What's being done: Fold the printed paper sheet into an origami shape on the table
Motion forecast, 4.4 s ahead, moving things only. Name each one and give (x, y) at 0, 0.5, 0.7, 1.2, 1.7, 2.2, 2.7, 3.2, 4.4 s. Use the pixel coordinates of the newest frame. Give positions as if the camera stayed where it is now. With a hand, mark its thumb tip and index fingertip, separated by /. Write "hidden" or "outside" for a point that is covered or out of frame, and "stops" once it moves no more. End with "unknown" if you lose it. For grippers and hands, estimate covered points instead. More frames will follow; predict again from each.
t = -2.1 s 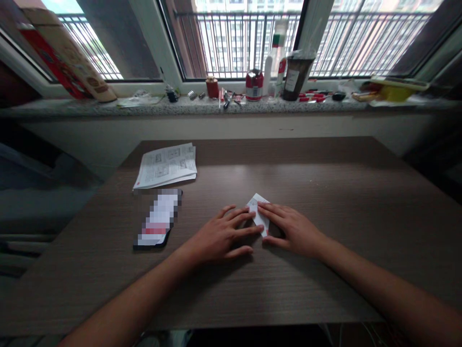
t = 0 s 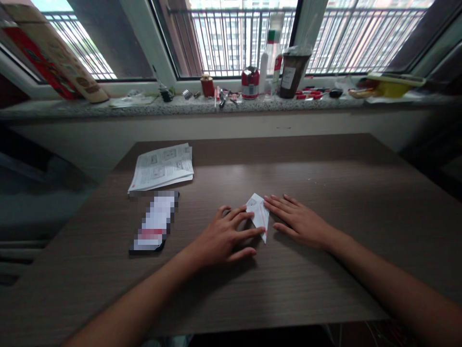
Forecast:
left hand: (254, 251)/(265, 231) (248, 233)/(253, 214) (249, 231)/(252, 210) (252, 234)/(255, 212) (251, 238)/(258, 218) (253, 233)/(259, 222) (252, 234)/(252, 226) (249, 229)/(247, 227) (249, 223)/(255, 218)
right hand: (275, 228)/(264, 204) (275, 232)/(262, 213) (272, 242)/(257, 221) (274, 226)/(260, 211) (272, 233)/(262, 221) (269, 232)/(263, 225) (267, 231)/(263, 226) (268, 227)/(266, 227) (266, 223)/(259, 220)

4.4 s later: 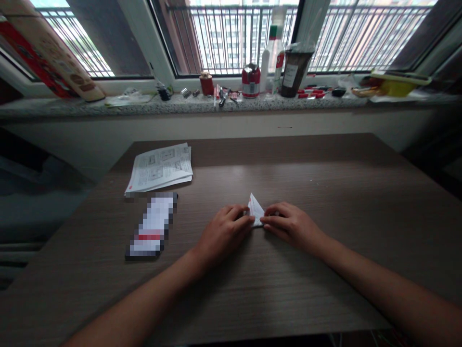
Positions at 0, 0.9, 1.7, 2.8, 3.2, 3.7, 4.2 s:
folded printed origami paper: (256, 214) (257, 218) (258, 228) (261, 224) (265, 229) (266, 233) (267, 236)
left hand: (250, 226)/(256, 221) (257, 243)/(265, 223) (253, 221)/(257, 209) (256, 212)/(251, 213) (262, 217)/(262, 217) (264, 219)/(262, 220) (266, 219)/(264, 223)
right hand: (267, 227)/(260, 223) (272, 226)/(264, 221) (269, 222)/(266, 220) (271, 216)/(269, 210) (270, 218)/(270, 219) (269, 220)/(268, 221) (267, 222)/(268, 223)

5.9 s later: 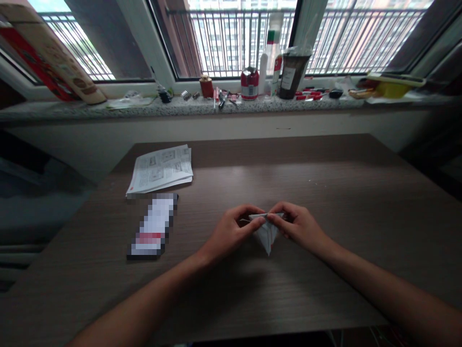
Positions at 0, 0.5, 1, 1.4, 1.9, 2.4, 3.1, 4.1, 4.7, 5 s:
folded printed origami paper: (267, 231) (261, 228) (259, 234) (260, 236) (262, 229) (259, 228) (261, 226) (260, 221) stops
left hand: (264, 218)/(265, 217) (260, 215)/(260, 217) (262, 218)/(262, 220) (264, 219)/(262, 223) (257, 212)/(255, 218) (252, 211)/(251, 214) (253, 224)/(253, 217) (253, 222)/(256, 208) (248, 221)/(254, 210) (247, 222)/(254, 211)
right hand: (268, 216)/(269, 220) (270, 216)/(269, 222) (267, 221)/(266, 226) (267, 222)/(268, 230) (272, 216)/(269, 224) (270, 220)/(264, 214) (271, 215)/(271, 212) (270, 222)/(262, 208) (270, 222)/(263, 210) (274, 214)/(269, 213)

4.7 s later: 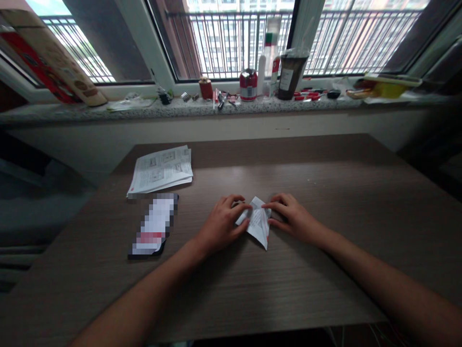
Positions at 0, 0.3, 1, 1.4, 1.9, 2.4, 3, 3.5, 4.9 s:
folded printed origami paper: (258, 221) (258, 221) (261, 224) (261, 223) (261, 224) (261, 224) (263, 224) (262, 222) (259, 206)
left hand: (248, 220)/(254, 210) (247, 222)/(254, 210) (247, 222)/(254, 210) (247, 222)/(260, 213) (248, 225)/(259, 221) (249, 224)/(258, 221) (250, 226)/(256, 221) (250, 225)/(257, 220) (250, 194)/(251, 176)
right hand: (270, 221)/(263, 210) (273, 213)/(268, 212) (276, 220)/(273, 217) (276, 222)/(268, 223) (274, 240)/(266, 228) (274, 233)/(271, 232) (271, 233)/(265, 221) (272, 218)/(261, 210) (262, 206)/(262, 195)

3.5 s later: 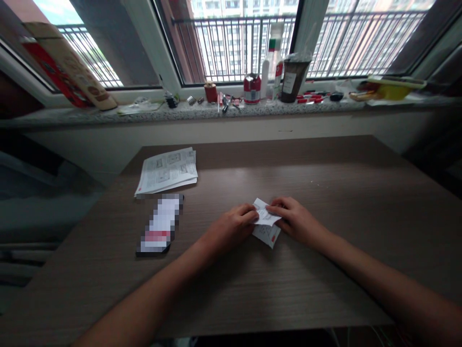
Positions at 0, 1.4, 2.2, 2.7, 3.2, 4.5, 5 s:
folded printed origami paper: (265, 223) (262, 206) (265, 212) (263, 215) (265, 216) (266, 219) (266, 221)
left hand: (253, 225)/(260, 220) (254, 195)/(254, 177) (250, 199)/(249, 193) (255, 208)/(255, 204) (256, 207)/(257, 204) (256, 216)/(263, 210) (259, 214)/(263, 212)
right hand: (275, 219)/(264, 211) (265, 206)/(265, 196) (269, 217)/(266, 200) (272, 213)/(265, 202) (272, 211)/(264, 203) (274, 213)/(272, 209) (273, 213)/(271, 212)

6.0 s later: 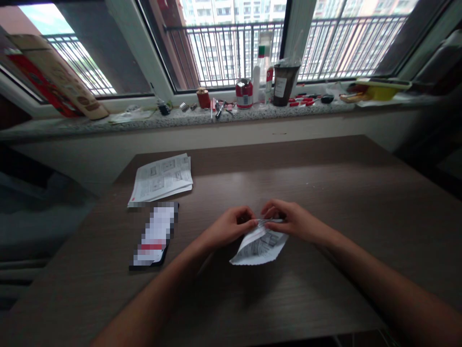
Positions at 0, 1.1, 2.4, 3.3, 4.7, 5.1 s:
folded printed origami paper: (260, 243) (263, 243) (254, 249) (262, 223) (265, 234) (265, 232)
left hand: (260, 223)/(255, 226) (260, 220)/(258, 226) (259, 224)/(256, 229) (253, 208)/(256, 207) (249, 208)/(253, 206) (247, 204)/(250, 205)
right hand: (265, 226)/(264, 217) (270, 219)/(272, 220) (270, 218)/(266, 227) (274, 209)/(276, 215) (271, 226)/(266, 225) (271, 227)/(266, 223)

